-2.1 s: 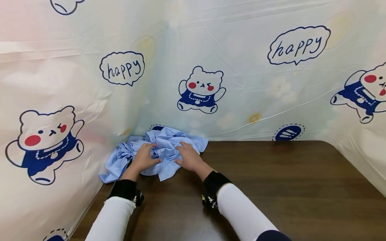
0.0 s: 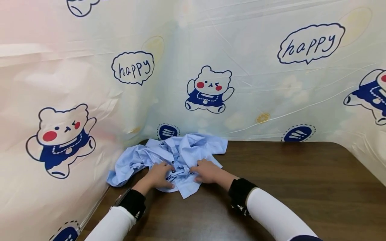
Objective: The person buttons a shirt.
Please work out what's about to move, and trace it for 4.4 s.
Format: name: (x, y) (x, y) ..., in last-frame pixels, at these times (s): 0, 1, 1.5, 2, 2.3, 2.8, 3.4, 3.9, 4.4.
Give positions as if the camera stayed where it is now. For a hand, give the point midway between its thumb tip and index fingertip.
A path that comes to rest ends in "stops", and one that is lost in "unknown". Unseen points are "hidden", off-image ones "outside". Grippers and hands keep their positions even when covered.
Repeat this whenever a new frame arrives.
light blue button-up shirt: (174, 161) (203, 171) (224, 178) (230, 182) (231, 186) (229, 186) stops
left hand: (169, 179) (199, 194) (218, 199) (221, 207) (204, 174) (168, 174) (169, 164) (167, 160) (166, 162)
right hand: (187, 177) (219, 200) (238, 213) (243, 225) (253, 186) (271, 145) (281, 153) (283, 154) (280, 154)

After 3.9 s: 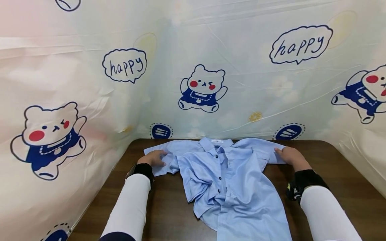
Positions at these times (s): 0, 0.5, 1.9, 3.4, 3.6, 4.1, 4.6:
left hand: (161, 160) (159, 161) (156, 159) (168, 171) (183, 190) (189, 204) (173, 212)
right hand: (275, 152) (272, 152) (272, 165) (265, 165) (256, 190) (253, 209) (257, 207)

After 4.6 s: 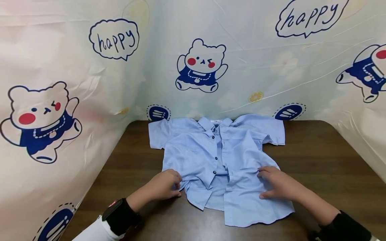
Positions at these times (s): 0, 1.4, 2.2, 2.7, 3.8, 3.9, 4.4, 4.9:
light blue button-up shirt: (220, 165) (220, 176) (220, 177) (221, 178) (220, 178) (220, 178) (220, 174) (220, 175)
left hand: (173, 193) (152, 238) (177, 169) (176, 172) (173, 173) (172, 173) (171, 167) (167, 169)
right hand: (254, 187) (265, 212) (248, 168) (250, 172) (252, 173) (253, 173) (252, 166) (253, 165)

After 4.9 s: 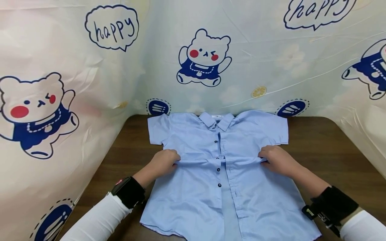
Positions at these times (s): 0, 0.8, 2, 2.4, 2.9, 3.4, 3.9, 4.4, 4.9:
light blue button-up shirt: (222, 172) (221, 162) (221, 161) (221, 165) (221, 166) (221, 166) (221, 162) stops
left hand: (168, 166) (169, 150) (162, 192) (165, 205) (166, 194) (171, 162) (173, 160) (173, 160) (182, 145)
right hand: (256, 163) (258, 149) (269, 195) (263, 201) (264, 199) (262, 162) (261, 161) (261, 161) (253, 150)

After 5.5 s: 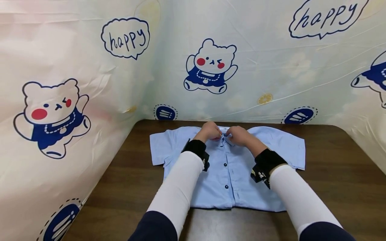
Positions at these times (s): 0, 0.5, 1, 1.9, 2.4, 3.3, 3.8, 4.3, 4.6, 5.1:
left hand: (215, 137) (213, 140) (215, 140) (218, 140) (214, 142) (218, 140) (216, 139) (215, 151) stops
right hand: (222, 137) (221, 141) (220, 139) (219, 138) (219, 138) (219, 136) (219, 135) (221, 152) (222, 156) (223, 153)

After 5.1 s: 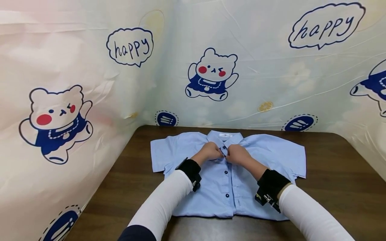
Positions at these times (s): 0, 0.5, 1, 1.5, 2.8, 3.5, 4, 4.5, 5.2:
left hand: (216, 158) (216, 156) (219, 155) (218, 155) (218, 155) (217, 156) (215, 168) (219, 177) (219, 175)
right hand: (223, 159) (223, 155) (222, 154) (221, 154) (221, 157) (221, 157) (226, 166) (225, 184) (225, 173)

